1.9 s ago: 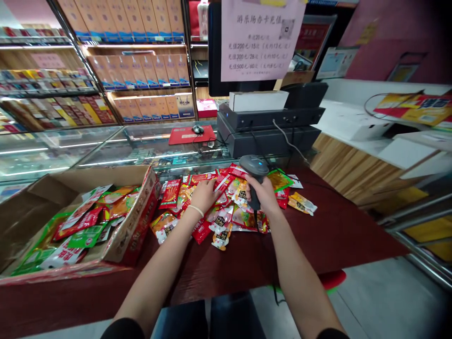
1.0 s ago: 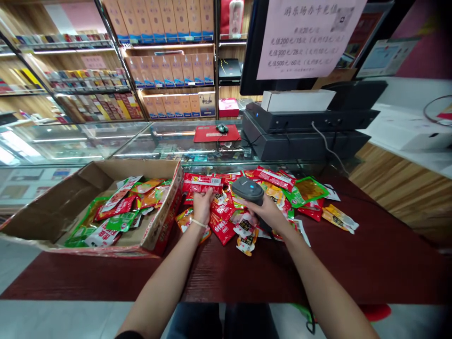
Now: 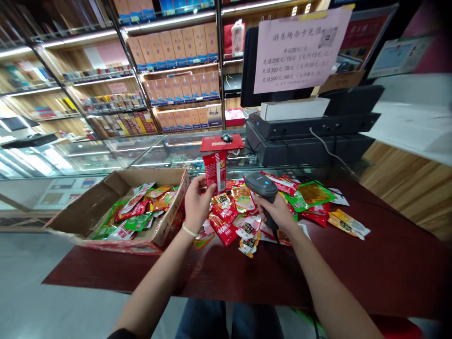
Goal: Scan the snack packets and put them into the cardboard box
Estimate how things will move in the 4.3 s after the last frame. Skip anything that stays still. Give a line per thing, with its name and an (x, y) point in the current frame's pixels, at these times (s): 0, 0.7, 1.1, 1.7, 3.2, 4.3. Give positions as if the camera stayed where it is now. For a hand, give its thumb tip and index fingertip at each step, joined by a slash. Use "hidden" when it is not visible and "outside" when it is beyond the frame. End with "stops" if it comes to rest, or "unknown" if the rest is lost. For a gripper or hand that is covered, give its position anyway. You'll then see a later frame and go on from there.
handheld barcode scanner: (261, 187) (255, 192) (263, 188) (279, 182) (245, 200) (248, 195)
long red snack packet: (215, 171) (162, 187) (135, 196) stops
clear orange-edged snack pouch: (243, 199) (243, 199) (243, 199) (247, 200) (222, 198) (151, 176)
left hand: (215, 185)/(212, 178) (156, 185)/(161, 181) (189, 187)/(194, 182) (247, 204)/(244, 191) (214, 195)/(211, 195) (147, 180)/(148, 180)
right hand: (253, 196)/(261, 201) (247, 201)/(254, 208) (255, 196)/(259, 202) (269, 189)/(275, 196) (241, 210)/(247, 212) (239, 206)/(248, 212)

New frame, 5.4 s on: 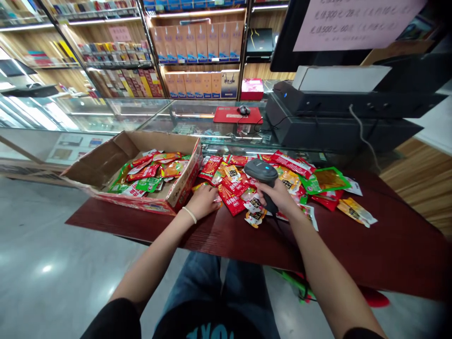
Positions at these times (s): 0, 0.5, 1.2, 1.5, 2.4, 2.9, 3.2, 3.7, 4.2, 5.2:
handheld barcode scanner: (261, 174) (259, 174) (254, 176) (253, 178) (262, 173) (265, 170) (271, 170) (279, 166) (278, 165) (268, 168)
small pink and white snack packet: hidden (216, 182) (228, 171) (228, 171) (172, 129) (174, 170) hidden hidden hidden hidden
left hand: (219, 203)/(221, 193) (219, 193)/(219, 193) (229, 173)/(226, 170) (226, 175)/(226, 172) (166, 140)/(166, 135) (164, 157)/(166, 152) (181, 157)/(184, 151) (241, 176)/(243, 169) (242, 183)/(243, 181) (226, 168)/(222, 163)
right hand: (254, 183)/(262, 193) (251, 184)/(259, 194) (249, 186)/(254, 183) (248, 188)/(251, 186) (251, 181)/(258, 191) (256, 179)/(260, 186) (261, 178)/(261, 181) (270, 174)/(273, 180) (268, 174)/(271, 178) (259, 177)/(264, 184)

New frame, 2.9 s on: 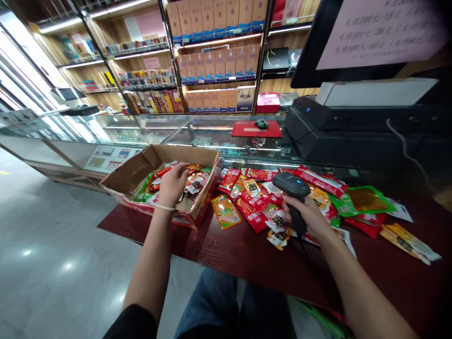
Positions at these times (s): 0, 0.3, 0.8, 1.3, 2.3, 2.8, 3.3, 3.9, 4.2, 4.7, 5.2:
handheld barcode scanner: (292, 187) (298, 188) (307, 184) (306, 184) (294, 186) (295, 187) (291, 188) (289, 189) (293, 188) (292, 188) (316, 182)
small yellow and white snack packet: (251, 187) (251, 187) (253, 188) (254, 188) (252, 192) (256, 204) (243, 180) (246, 179) (234, 161) (191, 168) (191, 168)
left hand: (188, 171)/(191, 166) (206, 171)/(208, 166) (263, 191)/(265, 185) (264, 199)/(264, 197) (247, 183)/(242, 177) (255, 202)/(258, 190) (247, 178)/(242, 180) (251, 178)/(246, 177) (228, 164)/(228, 162) (184, 158)/(188, 155) (247, 174)/(252, 171)
right hand: (282, 197)/(286, 205) (287, 196)/(287, 199) (298, 192)/(301, 198) (295, 192)/(297, 196) (284, 195)/(290, 202) (285, 194)/(290, 202) (282, 197)/(290, 204) (281, 199)/(290, 209) (283, 197)/(291, 212) (281, 197)/(290, 209) (305, 190)/(307, 198)

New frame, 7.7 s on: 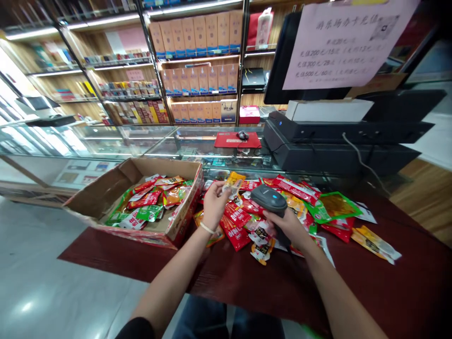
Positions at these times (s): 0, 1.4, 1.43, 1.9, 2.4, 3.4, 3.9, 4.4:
handheld barcode scanner: (269, 201) (273, 198) (274, 198) (279, 196) (280, 195) (283, 193) (265, 203) (271, 200)
small yellow and white snack packet: (234, 183) (178, 183) stops
long red snack packet: (237, 215) (237, 215) (237, 215) (243, 223) (246, 206) (238, 200) (218, 192) (221, 190)
left hand: (232, 189)/(228, 185) (231, 203)/(234, 196) (236, 206)/(239, 199) (250, 233)/(246, 213) (238, 212)/(243, 204) (242, 207)/(235, 202) (224, 194)/(221, 194) (226, 192)/(222, 192)
right hand: (261, 211)/(270, 217) (265, 208)/(273, 219) (266, 207)/(273, 218) (271, 205)/(276, 214) (270, 205)/(277, 215) (274, 203)/(277, 209) (259, 215)/(262, 208) (265, 210)/(273, 213)

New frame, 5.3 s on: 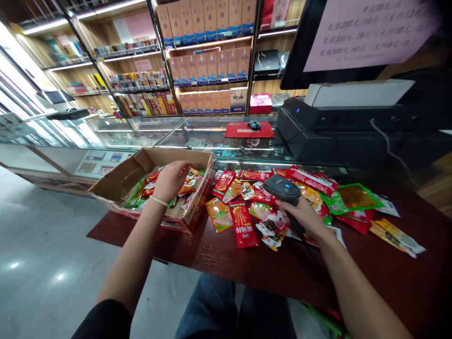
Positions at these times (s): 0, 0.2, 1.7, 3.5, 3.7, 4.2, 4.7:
handheld barcode scanner: (282, 190) (283, 191) (298, 184) hidden (285, 192) (290, 188) (288, 189)
long red snack packet: (185, 173) (175, 172) (175, 172) (175, 172) (175, 172) hidden hidden
long red snack packet: (243, 225) (243, 225) (247, 179) (230, 179) (238, 175) (185, 151) hidden
left hand: (189, 169)/(194, 166) (209, 175)/(213, 173) (247, 182)/(244, 177) (240, 185)/(232, 182) (243, 182)/(239, 179) (180, 162)/(182, 157) (206, 172)/(210, 167)
right hand: (274, 200)/(285, 208) (276, 202)/(286, 210) (288, 192)/(295, 203) unknown

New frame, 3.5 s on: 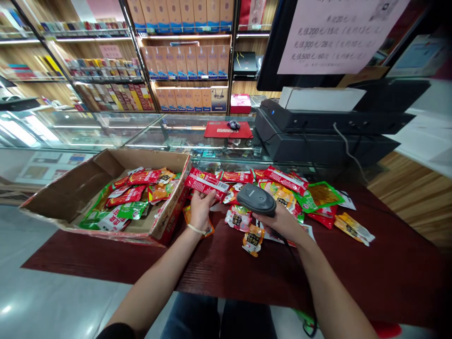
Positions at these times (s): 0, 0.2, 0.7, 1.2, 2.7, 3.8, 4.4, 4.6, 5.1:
handheld barcode scanner: hidden (261, 196) (265, 192) (264, 193) (269, 188) (263, 191) (270, 189) stops
long red snack packet: (207, 184) (214, 181) (151, 154) hidden (152, 175) (152, 175) hidden hidden hidden
long red snack packet: (200, 188) (200, 188) (200, 188) (200, 188) (212, 183) (215, 183) (164, 153) (148, 175) (161, 177)
left hand: (217, 190)/(209, 186) (219, 188)/(216, 184) (146, 168)/(149, 162) (176, 179)/(183, 173) (214, 183)/(211, 181) (222, 188)/(216, 187) (153, 159)/(156, 156) (139, 166)/(141, 165) (161, 168)/(163, 161)

